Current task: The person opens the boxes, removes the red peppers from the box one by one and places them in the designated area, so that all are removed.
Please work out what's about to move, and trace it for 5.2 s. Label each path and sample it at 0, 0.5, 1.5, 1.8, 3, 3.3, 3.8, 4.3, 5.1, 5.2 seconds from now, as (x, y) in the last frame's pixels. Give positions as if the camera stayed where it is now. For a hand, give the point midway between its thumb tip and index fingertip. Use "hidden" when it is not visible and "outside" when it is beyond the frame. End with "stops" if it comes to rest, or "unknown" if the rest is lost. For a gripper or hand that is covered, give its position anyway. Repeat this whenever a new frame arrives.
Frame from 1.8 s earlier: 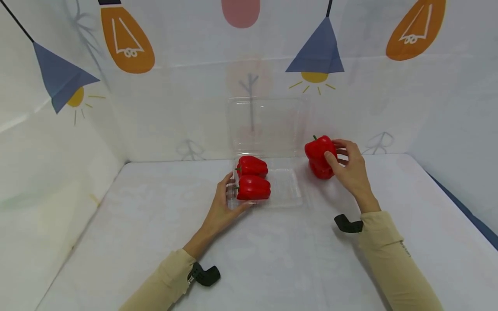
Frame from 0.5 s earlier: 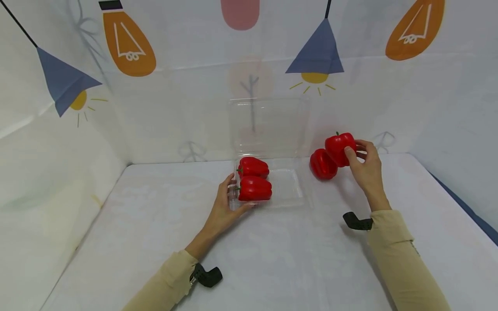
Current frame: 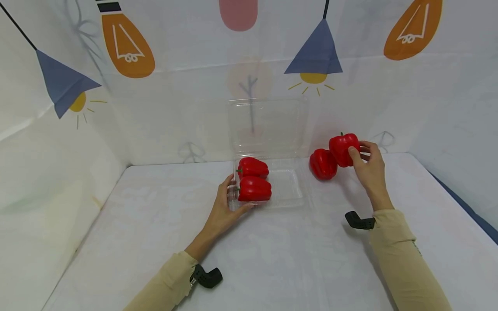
red bell pepper: (344, 149) (349, 151) (351, 157) (351, 159) stops
right hand: (361, 144) (366, 146) (368, 151) (368, 153) (365, 158) (366, 159) (367, 160) (367, 161) (374, 160) (375, 159)

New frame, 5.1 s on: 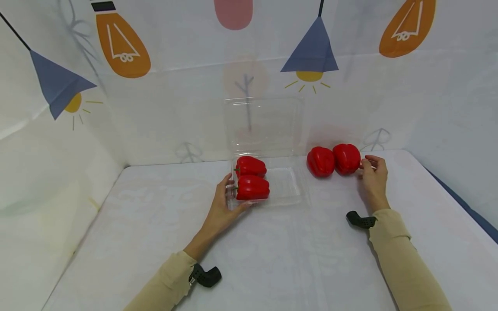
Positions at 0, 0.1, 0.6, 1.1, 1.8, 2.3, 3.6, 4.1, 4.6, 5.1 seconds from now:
right hand: (371, 157) (372, 156) (367, 145) (334, 151) (303, 165) (288, 173) (264, 186) (260, 188) stops

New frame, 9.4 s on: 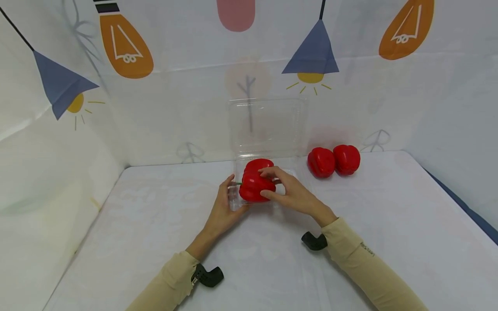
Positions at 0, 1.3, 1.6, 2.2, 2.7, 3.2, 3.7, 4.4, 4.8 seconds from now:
red bell pepper: (257, 187) (264, 184) (267, 184) (273, 181) (285, 179) (290, 178) (299, 174) (314, 172) (325, 172)
right hand: (261, 187) (269, 183) (272, 182) (279, 180) (290, 178) (298, 175) (308, 171) (323, 167) (335, 169)

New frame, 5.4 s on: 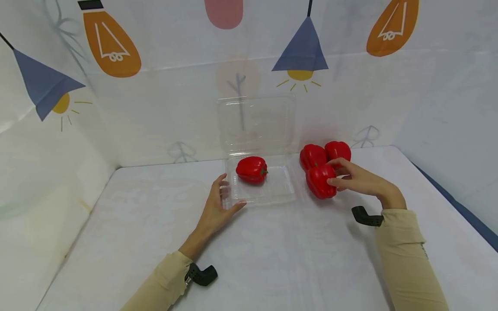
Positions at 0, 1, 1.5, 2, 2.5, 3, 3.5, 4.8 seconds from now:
right hand: (331, 177) (334, 179) (334, 178) (333, 178) (333, 178) (338, 167) (332, 156) (289, 169)

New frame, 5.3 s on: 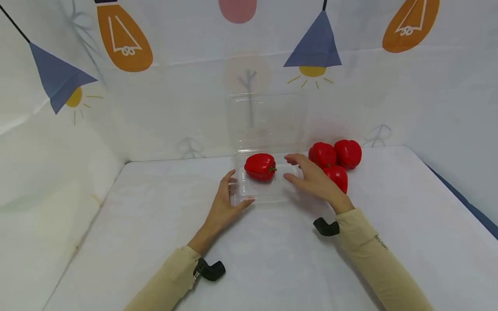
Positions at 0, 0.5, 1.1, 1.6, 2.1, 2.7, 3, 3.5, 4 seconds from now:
red bell pepper: (260, 167) (260, 167) (260, 167) (261, 166) (261, 167) (265, 168) (268, 170) (271, 170) (277, 169)
right hand: (286, 169) (276, 168) (269, 163) (267, 165) (266, 166) (266, 164) (268, 164) (272, 164) (276, 162)

